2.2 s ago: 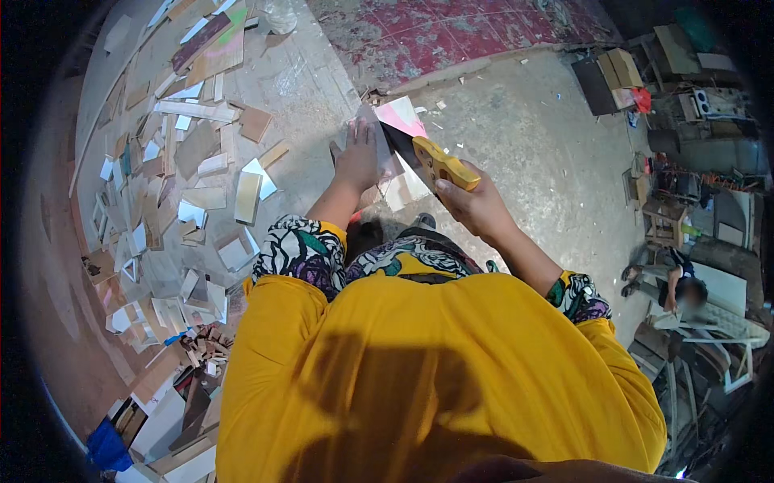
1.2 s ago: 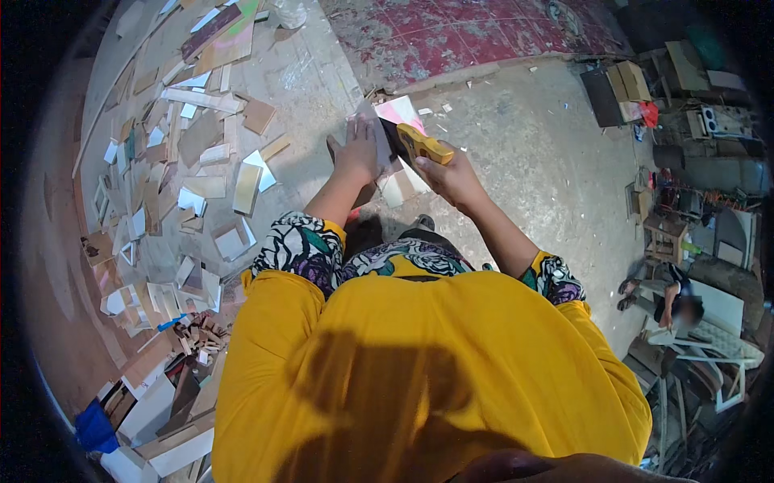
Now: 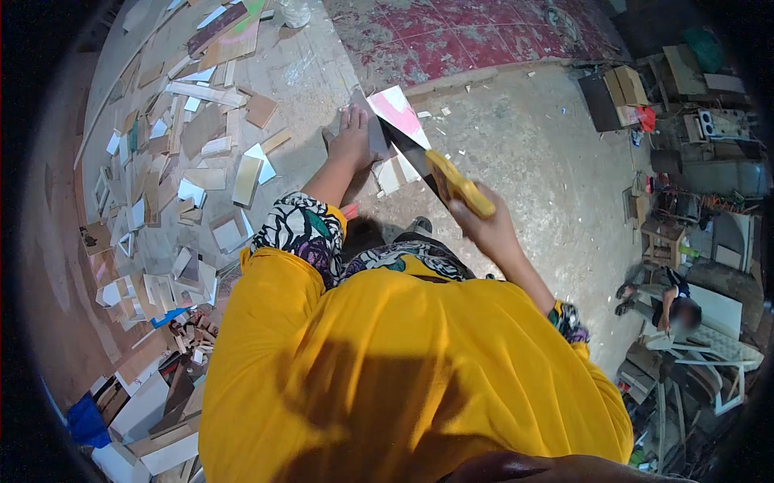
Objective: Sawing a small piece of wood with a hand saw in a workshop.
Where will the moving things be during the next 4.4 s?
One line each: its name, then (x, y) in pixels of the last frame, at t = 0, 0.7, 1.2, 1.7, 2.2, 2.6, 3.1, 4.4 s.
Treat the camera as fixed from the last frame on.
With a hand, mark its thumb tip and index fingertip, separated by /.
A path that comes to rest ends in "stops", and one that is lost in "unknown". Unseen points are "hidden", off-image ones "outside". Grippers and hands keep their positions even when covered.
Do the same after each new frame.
hand saw with yellow handle: (433, 167) (401, 139) (424, 103) (250, 135) (237, 104) stops
plywood piece with pink and green paint: hidden hidden (347, 126) (347, 126) (360, 118) (353, 99) (281, 111) (233, 111)
mauve slanted plywood piece: (371, 130) (378, 128) (368, 128) (368, 128) (377, 124) (382, 74) (345, 119) (300, 83)
left hand: (377, 155)/(363, 111) (378, 154)/(367, 113) (373, 157)/(337, 115) (375, 155)/(334, 128) (361, 137)/(337, 123) (340, 103)/(356, 88) (289, 123)/(284, 103) (222, 105)/(231, 96)
right hand: (450, 204)/(455, 199) (417, 159)/(419, 157) (429, 148)/(438, 139) (301, 198)/(297, 183) (381, 141)/(384, 140) (402, 97)/(401, 89) (359, 127)/(352, 117) (255, 48)/(256, 60)

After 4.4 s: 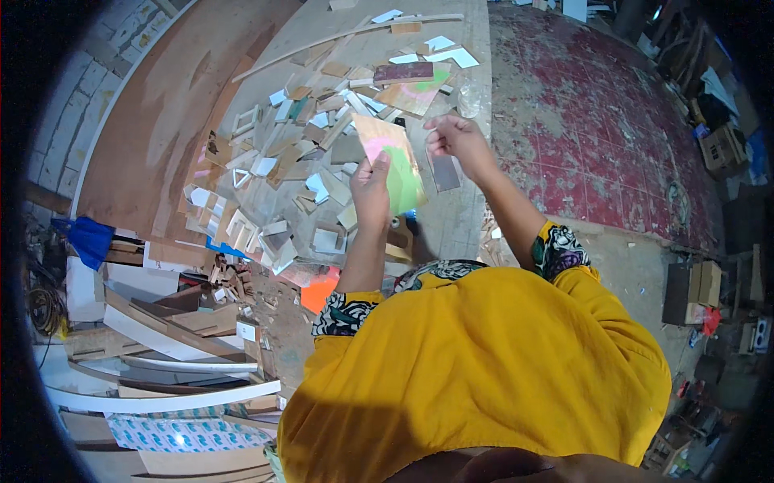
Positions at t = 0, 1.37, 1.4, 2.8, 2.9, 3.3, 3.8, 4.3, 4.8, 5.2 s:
plywood piece with pink and green paint: (389, 163) (405, 190) (404, 190) (414, 212) (414, 210) (383, 177) (352, 128) (357, 140) (361, 138) (353, 141)
mauve slanted plywood piece: (444, 169) (444, 169) (444, 169) (444, 169) (439, 170) (433, 165) (368, 143) (378, 163) (392, 139) (409, 111)
left hand: (386, 155)/(394, 151) (389, 178)/(406, 178) (392, 179)/(415, 180) (410, 211)/(412, 197) (414, 210)/(418, 196) (363, 174)/(383, 164) (339, 150)/(368, 127) (332, 155)/(366, 125) (339, 154)/(368, 124) (320, 151)/(348, 121)
right hand: (428, 128)/(424, 136) (419, 168)/(411, 144) (416, 166)/(407, 140) (418, 176)/(417, 172) (439, 153)/(441, 149) (439, 190)/(452, 172) (383, 183)/(378, 146) (388, 212)/(374, 156) (412, 176)/(396, 136) (438, 133)/(425, 106)

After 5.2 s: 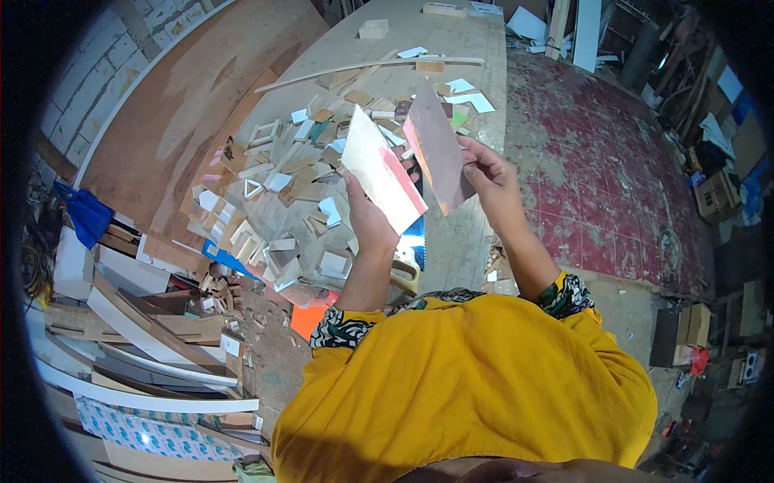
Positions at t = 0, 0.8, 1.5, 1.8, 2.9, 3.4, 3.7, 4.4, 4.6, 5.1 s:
plywood piece with pink and green paint: (381, 169) (409, 169) (418, 185) (399, 180) (410, 196) (442, 220) (441, 228) (425, 220) (374, 218) (319, 252)
mauve slanted plywood piece: (437, 147) (413, 171) hidden hidden hidden hidden hidden hidden hidden hidden
left hand: (350, 173)/(378, 149) (407, 168)/(406, 147) (403, 164)/(423, 160) (392, 155)/(418, 150) (417, 194)/(443, 176) (433, 212)/(459, 206) (437, 213)/(460, 212) (428, 212)/(433, 220) (382, 201)/(395, 209) (321, 232)/(336, 234)
right hand: (462, 172)/(454, 145) (426, 216)/(422, 174) (440, 200)/(425, 187) (446, 208)/(442, 175) (451, 248)/(446, 234) (456, 213)/(452, 178) (456, 207)/(447, 183) (428, 201)/(436, 195) (425, 232)/(434, 220) (423, 275)/(424, 267)

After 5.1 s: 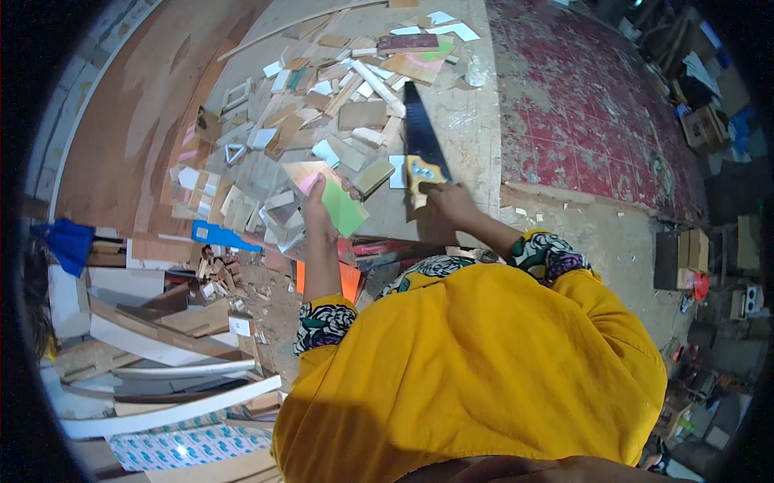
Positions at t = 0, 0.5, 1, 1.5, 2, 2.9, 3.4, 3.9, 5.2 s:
hand saw with yellow handle: (423, 147) (433, 134) (433, 134) (433, 134) (433, 134) (433, 134) (431, 133) (441, 126) (453, 151)
plywood piece with pink and green paint: (327, 196) (410, 190) (499, 205) (483, 206) (369, 163) (341, 155) (354, 150) stops
left hand: (322, 175)/(339, 175) (383, 167)/(402, 154) (464, 189)/(468, 181) (461, 213)/(465, 214) (374, 181)/(379, 186) (347, 186)/(347, 182) (378, 166)/(377, 159) (394, 141)/(398, 136) (352, 67)/(353, 63)
right hand: (433, 206)/(433, 198) (413, 185)/(410, 176) (488, 177)/(481, 190) (468, 177)/(468, 192) (384, 172)/(384, 173) (364, 163)/(371, 155) (438, 208)/(435, 185) (465, 150)/(468, 147) (360, 63)/(356, 75)

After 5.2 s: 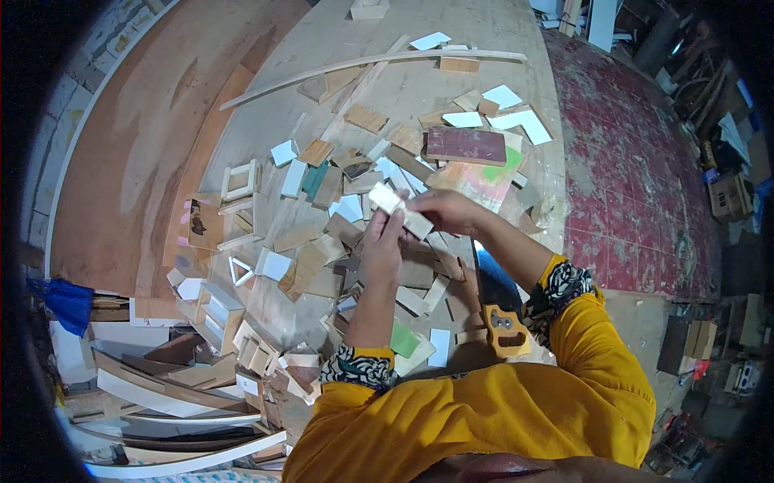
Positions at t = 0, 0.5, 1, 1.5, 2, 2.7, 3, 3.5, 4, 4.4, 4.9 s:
small pale wood block: (400, 210) (364, 264) (376, 245) (405, 333) (412, 376) (417, 330) (442, 350) (433, 337) (427, 363) (437, 359) (423, 379)
square plywood piece with one white face: hidden hidden (399, 196) (440, 299) (463, 380) (466, 343) (479, 341) (484, 336) (474, 367) stops
left hand: (396, 211)/(396, 195) (357, 264)/(373, 266) (366, 253)/(374, 231) (392, 345)/(398, 300) (406, 390)/(415, 353) (412, 348)/(418, 333) (437, 358)/(436, 353) (429, 344)/(435, 331) (431, 359)/(431, 349) (437, 363)/(432, 356) (424, 384)/(413, 367)
right hand: (408, 204)/(399, 215) (407, 148)/(415, 141) (423, 203)/(414, 190) (467, 319)/(457, 292) (500, 369)/(492, 377) (488, 345)/(485, 336) (496, 347)/(496, 339) (500, 346)/(501, 339) (484, 372)/(489, 368) (488, 387)/(493, 377) (486, 372)/(497, 356)

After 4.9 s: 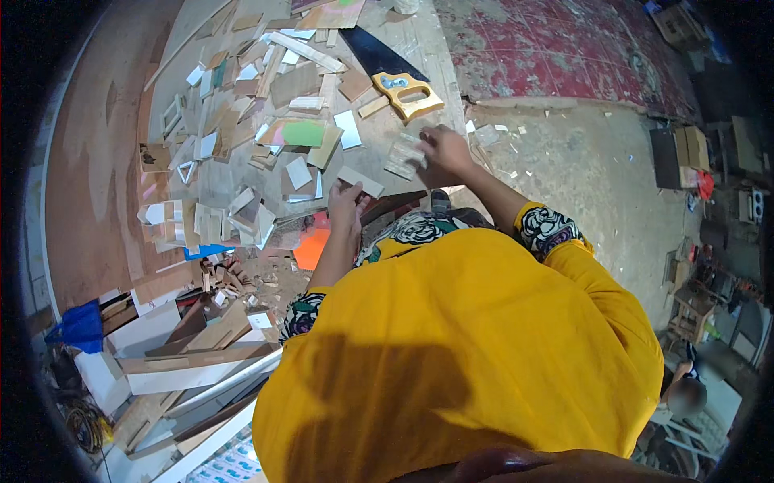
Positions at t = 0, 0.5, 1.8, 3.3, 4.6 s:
hand saw with yellow handle: (389, 72) (389, 72) (389, 72) (389, 72) (443, 133)
small pale wood block: (360, 182) (371, 165) (396, 148) hidden (398, 149)
left hand: (360, 183)/(348, 176) (373, 171)/(343, 151) (405, 163)/(378, 132) unknown
right hand: (421, 153)/(427, 136) (430, 158)/(434, 147) (432, 158)/(428, 144) (429, 160)/(421, 153) (494, 182)/(500, 182)

